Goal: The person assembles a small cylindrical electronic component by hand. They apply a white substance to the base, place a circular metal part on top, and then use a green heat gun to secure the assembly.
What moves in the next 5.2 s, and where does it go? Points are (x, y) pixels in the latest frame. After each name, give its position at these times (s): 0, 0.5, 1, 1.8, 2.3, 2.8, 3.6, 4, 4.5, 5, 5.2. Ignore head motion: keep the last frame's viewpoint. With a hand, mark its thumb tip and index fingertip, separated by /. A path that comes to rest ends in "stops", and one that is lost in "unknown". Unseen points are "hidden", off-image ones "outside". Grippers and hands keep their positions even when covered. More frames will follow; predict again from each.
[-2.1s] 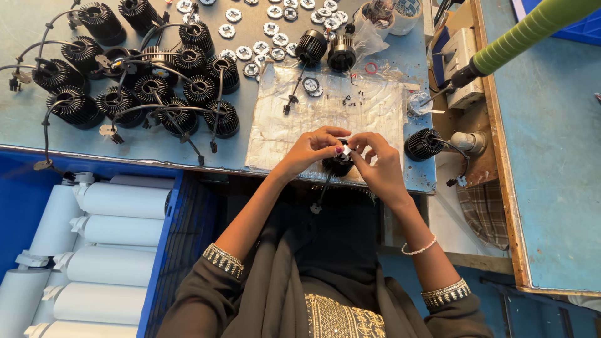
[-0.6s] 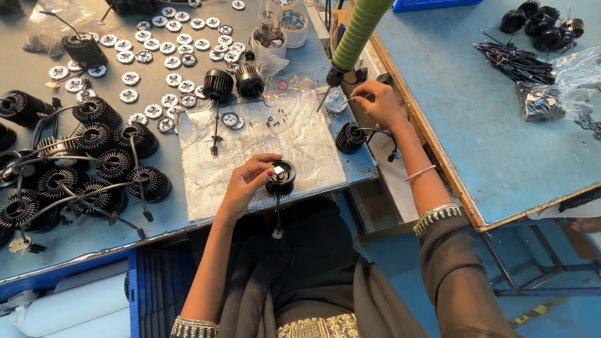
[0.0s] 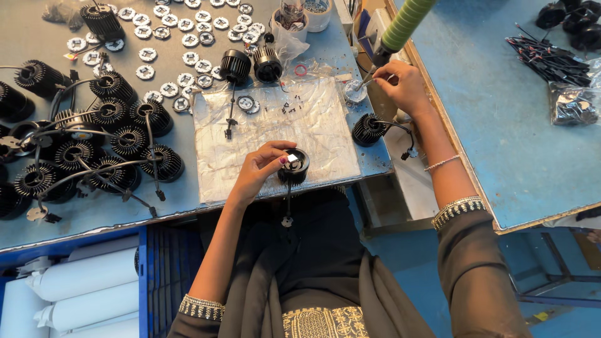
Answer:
thin white applicator stick: (366, 83) (362, 87) (360, 87) (363, 95) (363, 94) (369, 90) (311, 166) (302, 173) (305, 174) (306, 170) (306, 169)
left hand: (284, 160)/(291, 161) (283, 160)/(289, 162) (283, 162)/(289, 162) (281, 162)/(288, 162) (280, 161)/(288, 163) (282, 161)/(290, 163) (288, 174)/(293, 166) stops
right hand: (376, 80)/(376, 76) (370, 85)/(368, 79) (372, 79)/(365, 72) (373, 88)/(371, 85) (371, 89)/(368, 89) (381, 83)/(377, 84) (322, 170)/(321, 163) (314, 185)/(313, 177) (323, 188)/(315, 180) (321, 182)/(319, 174) (320, 179)/(319, 171)

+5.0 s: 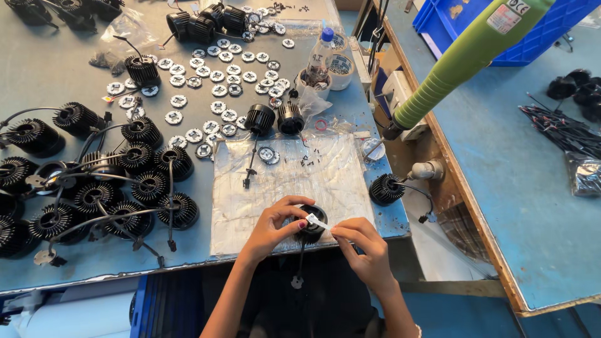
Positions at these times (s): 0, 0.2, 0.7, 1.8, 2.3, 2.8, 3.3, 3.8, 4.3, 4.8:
right hand: (336, 237)/(335, 230) (336, 234)/(336, 226) (337, 240)/(339, 229) (426, 259)/(408, 233) (445, 246)/(426, 232) (551, 179)/(544, 145) (522, 149)/(536, 79) outside/(308, 286) (330, 249)/(335, 231) (339, 241)/(334, 235)

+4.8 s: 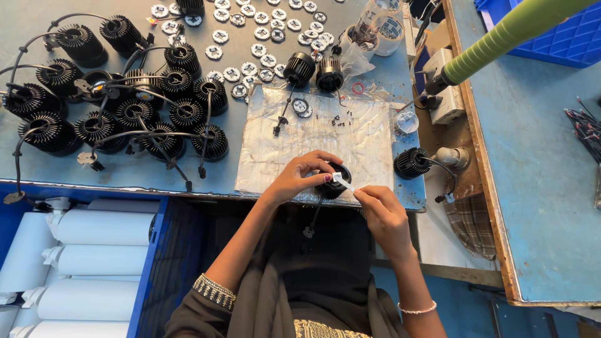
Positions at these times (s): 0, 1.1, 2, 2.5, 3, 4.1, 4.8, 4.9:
thin white applicator stick: (347, 185) hidden (442, 125) (430, 126) (420, 126) (364, 177) (357, 184) (356, 184)
right hand: (359, 199)/(357, 190) (561, 142)/(558, 145) (449, 133)/(455, 133) (481, 138)/(480, 134) (431, 129)/(433, 125) (378, 185)/(374, 183) (364, 190)/(364, 185) (364, 191)/(363, 186)

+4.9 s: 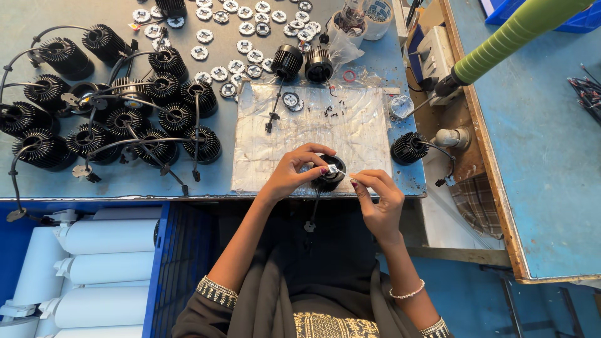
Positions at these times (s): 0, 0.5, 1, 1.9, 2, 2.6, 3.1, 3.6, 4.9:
thin white applicator stick: (345, 174) (350, 168) (349, 169) (349, 167) (349, 167) (458, 99) (414, 112) stops
left hand: (324, 172)/(328, 171) (325, 171)/(329, 171) (325, 172)/(328, 171) (325, 172)/(328, 171) (325, 172)/(328, 171) (323, 174)/(327, 171) (323, 173)/(326, 171) (323, 172)/(326, 168) (336, 193)/(329, 167)
right hand: (355, 181)/(354, 176) (364, 174)/(360, 174) (361, 175)/(358, 173) (364, 174)/(359, 172) (366, 174)/(361, 172) (471, 107)/(466, 105) (433, 111)/(432, 102) (341, 172)/(337, 166) (332, 169)/(340, 167)

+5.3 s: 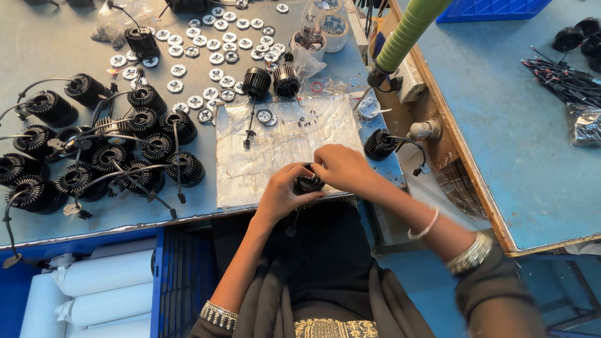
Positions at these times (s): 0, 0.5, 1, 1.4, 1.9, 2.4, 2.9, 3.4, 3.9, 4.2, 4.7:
black cylindrical lamp housing with cable: (308, 182) (318, 190) (318, 214) (318, 217) (328, 228) (318, 211) (310, 183) (305, 190) (310, 196) (312, 189) (312, 191)
small white square LED chip: hidden (318, 186) (322, 211) (316, 214) (322, 224) (317, 209) (308, 183) (305, 189) (309, 195) (312, 187) (312, 189)
left hand: (321, 195)/(310, 175) (333, 212)/(317, 187) (342, 241)/(321, 210) (337, 242)/(315, 214) (340, 258)/(316, 227) (332, 236)/(311, 210) (321, 197)/(305, 183) (316, 207)/(303, 189) (316, 217)/(305, 195) (322, 206)/(310, 188) (321, 208)/(309, 189)
right hand: (317, 168)/(323, 167) (323, 214)/(318, 198) (324, 230)/(322, 213) (324, 234)/(320, 219) (332, 247)/(331, 222) (330, 231)/(323, 210) (328, 201)/(323, 182) (324, 202)/(316, 187) (330, 207)/(323, 192) (330, 198)/(322, 183) (327, 201)/(321, 187)

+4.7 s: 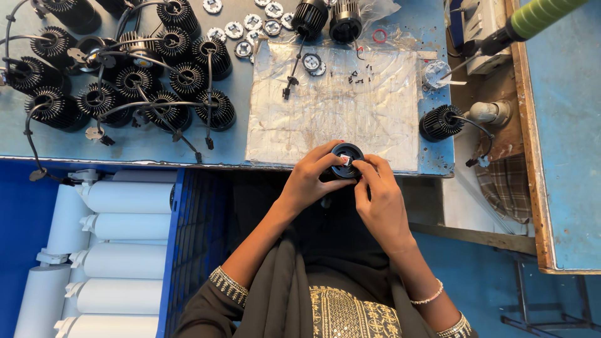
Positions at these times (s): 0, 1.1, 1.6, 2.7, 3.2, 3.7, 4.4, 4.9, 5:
left hand: (350, 183)/(342, 159) (343, 185)/(336, 157) (342, 180)/(338, 155) (338, 178)/(343, 158) (325, 175)/(342, 162) (328, 183)/(341, 158) stops
right hand: (361, 179)/(357, 161) (352, 185)/(354, 166) (351, 184)/(349, 158) (350, 184)/(348, 160) (348, 186)/(346, 161) (349, 183)/(345, 161) (350, 181)/(350, 165) stops

